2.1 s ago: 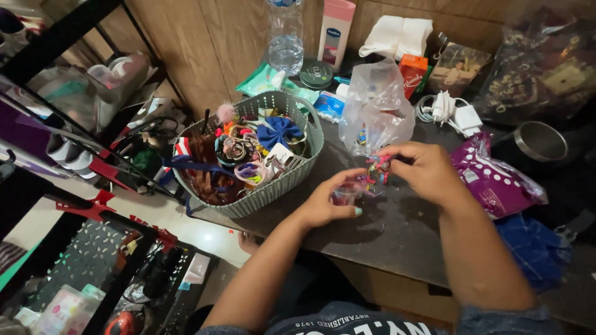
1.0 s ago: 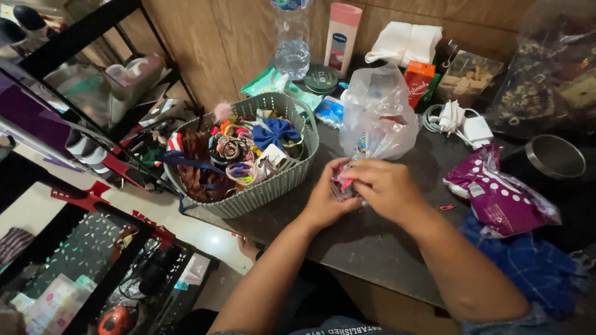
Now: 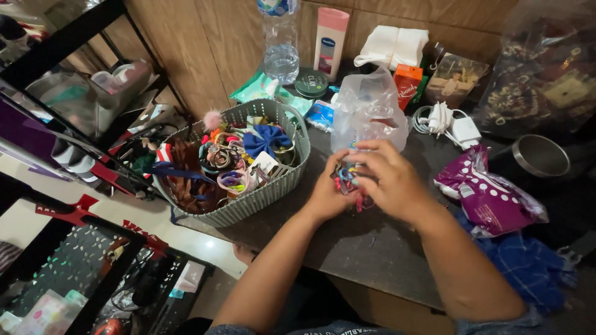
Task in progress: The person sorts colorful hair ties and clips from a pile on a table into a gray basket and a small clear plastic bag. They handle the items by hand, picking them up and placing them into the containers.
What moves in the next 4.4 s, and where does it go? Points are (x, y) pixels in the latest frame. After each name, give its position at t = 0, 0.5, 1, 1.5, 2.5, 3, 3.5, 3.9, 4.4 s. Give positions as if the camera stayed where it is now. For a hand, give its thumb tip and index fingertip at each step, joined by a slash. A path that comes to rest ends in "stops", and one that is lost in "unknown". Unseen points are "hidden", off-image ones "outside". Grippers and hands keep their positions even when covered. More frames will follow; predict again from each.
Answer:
small clear plastic bag: (345, 181) (347, 185) (352, 187) (328, 175) (287, 205) (296, 212) (295, 213) (326, 206) (342, 194)
bunch of small colorful hair clips: (349, 179) (353, 190) (359, 198) (359, 202) (359, 202) (359, 202) (343, 215) (375, 212) (342, 189)
left hand: (363, 195)/(350, 153) (361, 195)/(359, 168) (361, 195)/(358, 165) (347, 185)/(332, 143) (314, 214)/(310, 177) (316, 222)/(312, 194) (317, 221)/(309, 188) (339, 224)/(331, 175) (356, 209)/(348, 154)
right hand: (356, 180)/(351, 162) (356, 184)/(364, 181) (361, 178)/(351, 171) (366, 164)/(367, 169) (301, 236)/(303, 232) (359, 221)/(368, 181) (329, 236)/(323, 217) (379, 219)/(373, 217) (348, 185)/(339, 178)

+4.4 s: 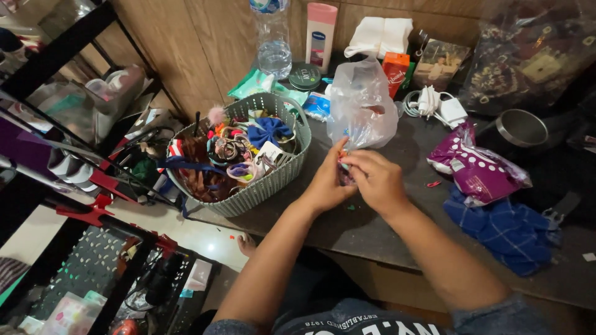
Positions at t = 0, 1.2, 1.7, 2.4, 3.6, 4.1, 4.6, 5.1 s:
small clear plastic bag: (346, 175) (343, 171) (336, 178) (321, 181) (319, 185) (322, 184) (324, 184) (323, 190)
bunch of small colorful hair clips: (346, 169) (343, 171) (336, 178) (322, 180) stops
pink-red snap hair clip: (433, 184) (433, 184) (409, 183) (382, 183) hidden hidden hidden hidden
left hand: (360, 188)/(348, 137) (352, 183)/(349, 135) (353, 185)/(345, 173) (338, 193)/(325, 156) (338, 197)/(327, 160) (344, 201)/(333, 163) (338, 202)/(329, 166) (335, 202)/(329, 170)
right hand: (350, 166)/(342, 159) (358, 166)/(347, 162) (409, 196)/(417, 176) (372, 186)/(389, 158) (381, 220)/(364, 217) (365, 181)/(359, 178) (325, 182)/(328, 176) (321, 187)/(323, 187)

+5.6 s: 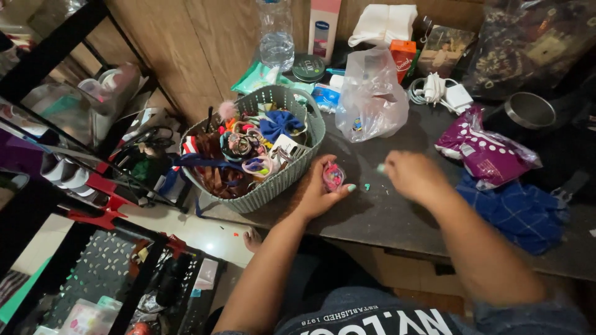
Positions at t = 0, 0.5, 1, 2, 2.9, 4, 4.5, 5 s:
small clear plastic bag: (332, 177) (321, 184) (331, 189) (340, 201) (338, 194) (339, 196) (341, 200) (342, 217)
bunch of small colorful hair clips: (332, 176) (321, 183) (332, 188) hidden (339, 192) (339, 190) (341, 195) (342, 212)
tiny teal hair clip: (366, 187) (358, 179) (350, 172) hidden hidden hidden hidden hidden
left hand: (352, 188)/(335, 159) (339, 186)/(326, 161) (348, 197)/(336, 166) (361, 195)/(359, 175) (348, 198)/(348, 168) (337, 182)/(336, 178) (339, 188)/(338, 186) (341, 198)/(338, 197)
right hand: (387, 167)/(390, 166) (404, 163)/(403, 159) (351, 174)/(351, 170) (351, 189)/(350, 189) (354, 188)/(349, 181) (350, 180)/(348, 176) (351, 179)/(352, 184) (345, 200)/(346, 198)

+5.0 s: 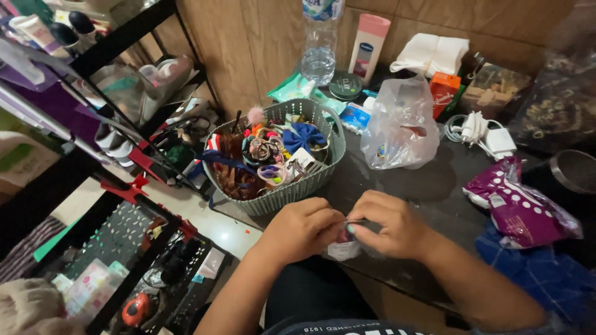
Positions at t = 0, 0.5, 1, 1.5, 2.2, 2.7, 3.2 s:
small clear plastic bag: (344, 242) (330, 232) (299, 223) (270, 252) (327, 127) stops
bunch of small colorful hair clips: (344, 236) (329, 228) (297, 226) (269, 251) (332, 123) stops
left hand: (342, 223)/(339, 222) (309, 221)/(306, 225) (282, 219)/(279, 221) (250, 248)/(245, 253) (230, 210)/(228, 209) (234, 212)/(203, 175) (240, 197)/(205, 173)
right hand: (346, 226)/(348, 224) (339, 216)/(342, 220) (294, 223)/(297, 220) (271, 250)/(276, 253) (345, 127)/(349, 112) (484, 186)/(490, 184) (345, 149)/(340, 139)

